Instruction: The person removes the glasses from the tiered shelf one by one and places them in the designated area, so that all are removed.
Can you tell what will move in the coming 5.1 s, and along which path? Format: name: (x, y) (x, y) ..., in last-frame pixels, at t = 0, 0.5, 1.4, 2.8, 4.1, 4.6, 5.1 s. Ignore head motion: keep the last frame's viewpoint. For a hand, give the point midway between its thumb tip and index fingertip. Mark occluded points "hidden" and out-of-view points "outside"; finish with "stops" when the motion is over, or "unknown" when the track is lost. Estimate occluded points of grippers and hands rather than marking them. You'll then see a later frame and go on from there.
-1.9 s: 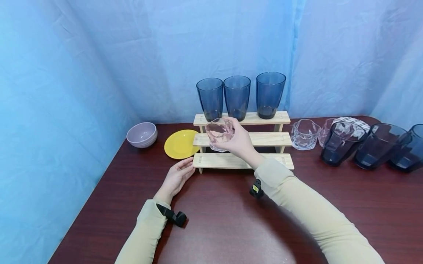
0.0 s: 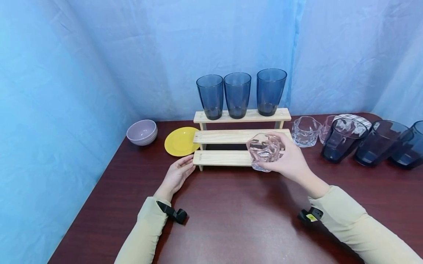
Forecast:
pink faceted glass: (264, 152) (289, 152) (312, 153) (311, 156) (307, 151) stops
right hand: (265, 148) (290, 147) (314, 147) (313, 151) (312, 146) stops

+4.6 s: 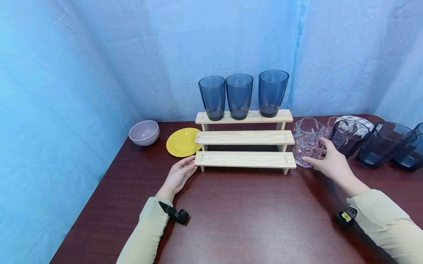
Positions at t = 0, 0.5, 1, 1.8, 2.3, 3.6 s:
right hand: (314, 146) (315, 148) (320, 147) (307, 136) (300, 117) (279, 88)

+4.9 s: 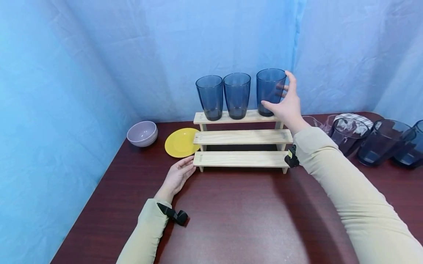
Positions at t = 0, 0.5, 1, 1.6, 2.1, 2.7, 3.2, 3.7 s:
tall dark blue glass: (270, 92) (269, 93) (271, 97) (272, 101) (276, 107) (287, 128) (300, 142) (326, 152)
right hand: (276, 86) (275, 87) (276, 92) (278, 96) (282, 103) (295, 127) (309, 143) (338, 153)

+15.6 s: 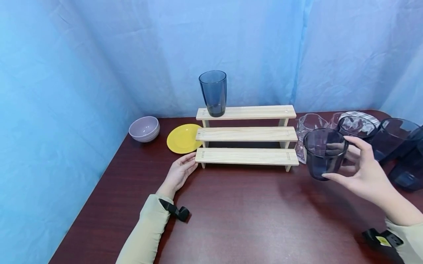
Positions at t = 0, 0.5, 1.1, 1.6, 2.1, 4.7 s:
tall dark blue glass: (325, 154) (349, 164) (357, 165) (370, 165) (372, 165) (375, 162)
right hand: (336, 157) (361, 162) (368, 161) (381, 164) (384, 162) (396, 144)

